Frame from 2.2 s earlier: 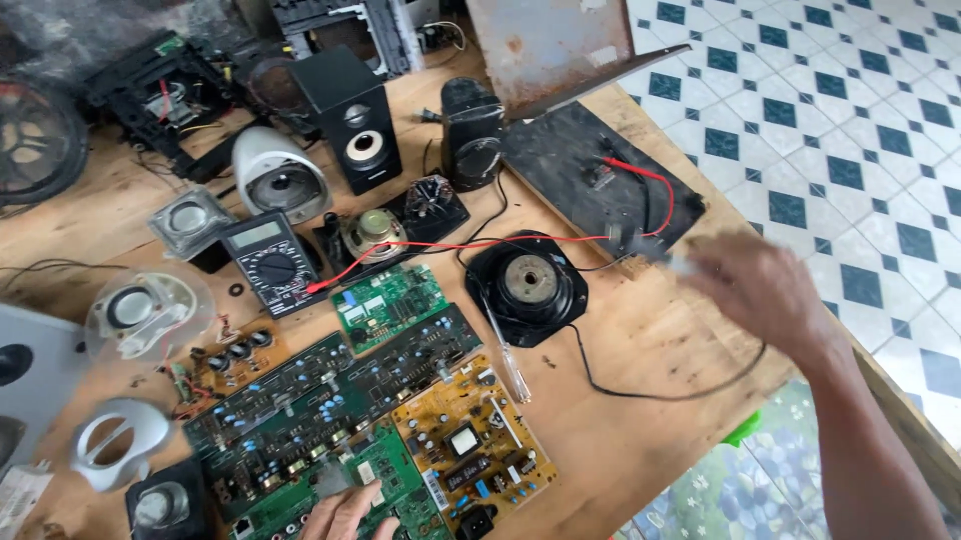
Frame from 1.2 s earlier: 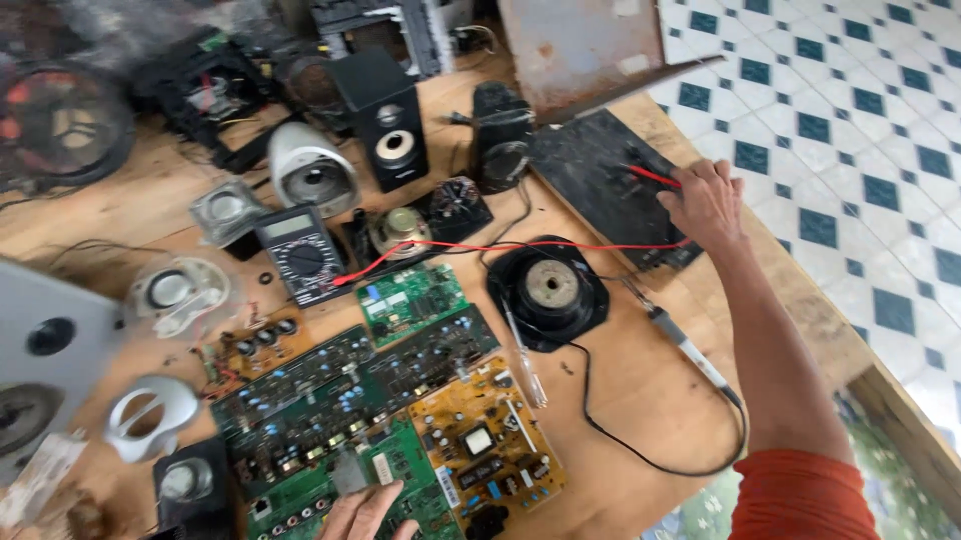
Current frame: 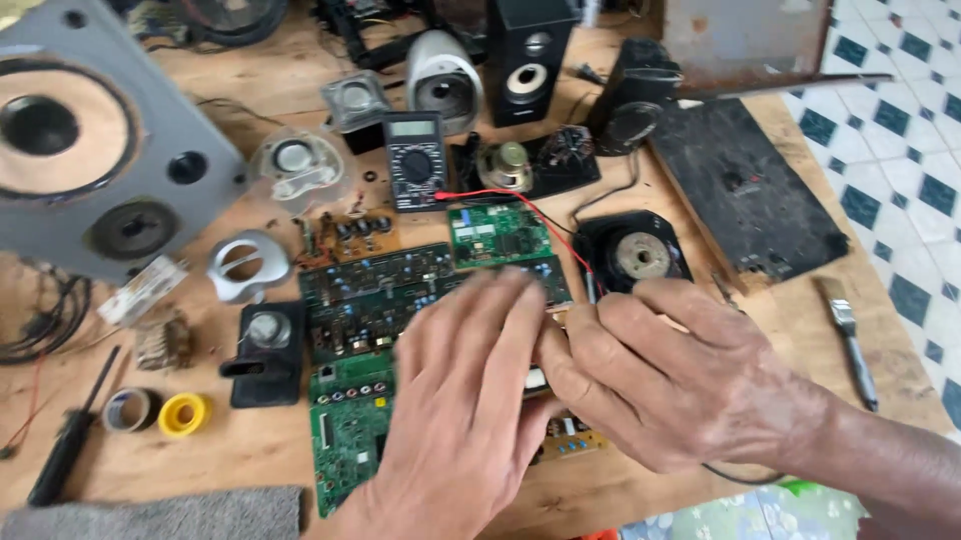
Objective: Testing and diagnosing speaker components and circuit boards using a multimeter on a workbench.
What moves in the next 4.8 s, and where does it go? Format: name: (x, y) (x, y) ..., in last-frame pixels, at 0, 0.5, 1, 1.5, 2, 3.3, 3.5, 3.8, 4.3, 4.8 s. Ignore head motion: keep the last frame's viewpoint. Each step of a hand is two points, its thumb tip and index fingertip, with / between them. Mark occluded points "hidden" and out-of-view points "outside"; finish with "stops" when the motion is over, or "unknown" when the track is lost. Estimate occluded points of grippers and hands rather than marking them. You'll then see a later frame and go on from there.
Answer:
red multimeter probe with lead: (649, 212) (357, 284) (374, 303) (384, 309) (365, 331) (335, 306) (314, 300) (305, 284) (276, 254) (294, 249)
black multimeter probe with lead: (646, 198) (360, 270) (379, 290) (387, 297) (319, 275) (394, 230) (411, 190) (388, 202) (392, 185) (384, 189)
left hand: (558, 396)/(535, 294) (303, 326)/(338, 275) (322, 313)/(343, 290) (350, 304)/(366, 291) (342, 297)/(371, 284) (341, 284)/(346, 279) (325, 275)/(319, 275) (312, 265)/(302, 258) (289, 242)/(286, 233) (306, 247)/(309, 236)
right hand: (566, 360)/(550, 320) (572, 190)/(558, 195) (564, 186)/(628, 186) (571, 262)/(555, 239) (539, 253)/(521, 235) (416, 238)/(420, 233) (426, 196)/(431, 183) (411, 193)/(400, 181) (409, 182)/(403, 170) (401, 181)/(395, 173)

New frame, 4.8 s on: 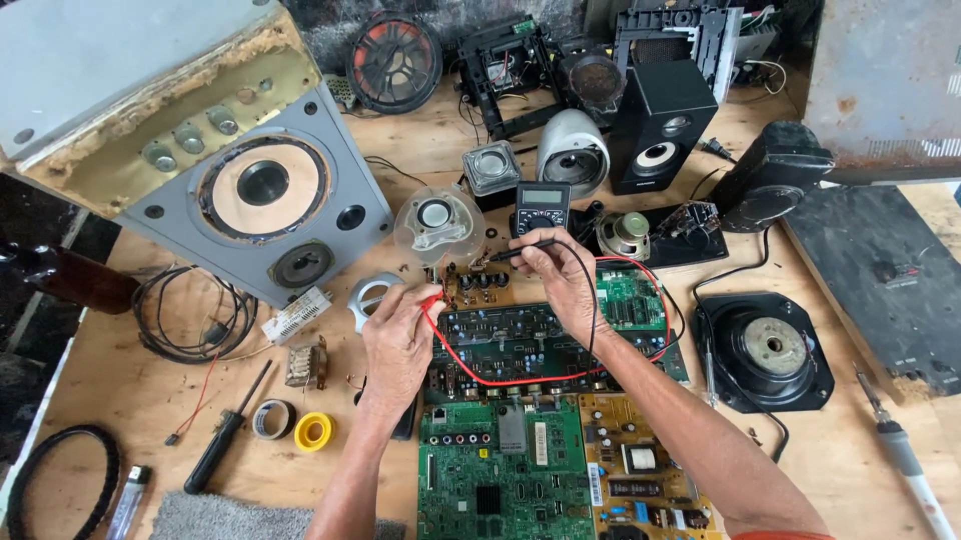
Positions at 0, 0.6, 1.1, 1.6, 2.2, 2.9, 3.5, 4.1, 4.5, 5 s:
right hand: (525, 247)/(521, 239) (520, 253)/(511, 245) (513, 257)/(502, 250) stops

